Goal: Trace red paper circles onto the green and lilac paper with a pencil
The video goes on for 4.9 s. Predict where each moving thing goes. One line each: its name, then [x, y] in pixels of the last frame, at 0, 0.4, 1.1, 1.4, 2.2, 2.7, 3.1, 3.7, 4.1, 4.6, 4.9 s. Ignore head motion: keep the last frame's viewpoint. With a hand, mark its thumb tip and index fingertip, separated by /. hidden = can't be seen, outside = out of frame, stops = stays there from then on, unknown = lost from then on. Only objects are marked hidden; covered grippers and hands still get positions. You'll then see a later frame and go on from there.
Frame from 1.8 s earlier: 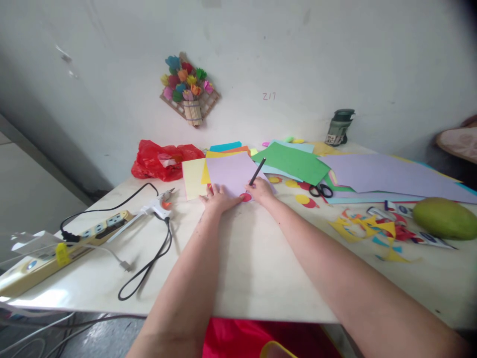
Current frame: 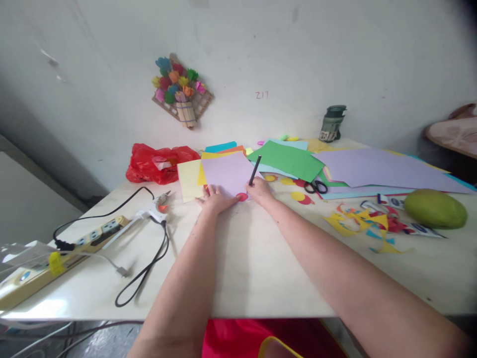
right hand: [246, 185]/[247, 185] [248, 187]/[247, 185] [246, 186]/[244, 186] [242, 191]/[242, 189] [241, 192]/[242, 191] [242, 192]/[242, 190] [244, 191]/[244, 189] [246, 188]/[245, 188] [242, 185]/[243, 187] [236, 192]/[240, 193] [236, 193]/[239, 193]

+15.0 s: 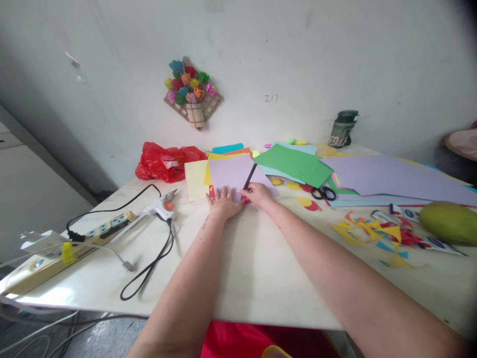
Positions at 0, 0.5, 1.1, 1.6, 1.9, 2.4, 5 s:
black pencil: [250, 178] [248, 178] [249, 177] [251, 177] [252, 177] [255, 176] [269, 174]
red paper circle: [246, 199] [246, 199] [246, 199] [246, 199] [246, 199] [246, 199] [234, 203]
right hand: [238, 190]/[243, 192] [237, 192]/[242, 193] [238, 190]/[243, 192] [239, 189]/[244, 191] [241, 189]/[244, 191] [243, 188]/[246, 190] [253, 179]/[253, 182]

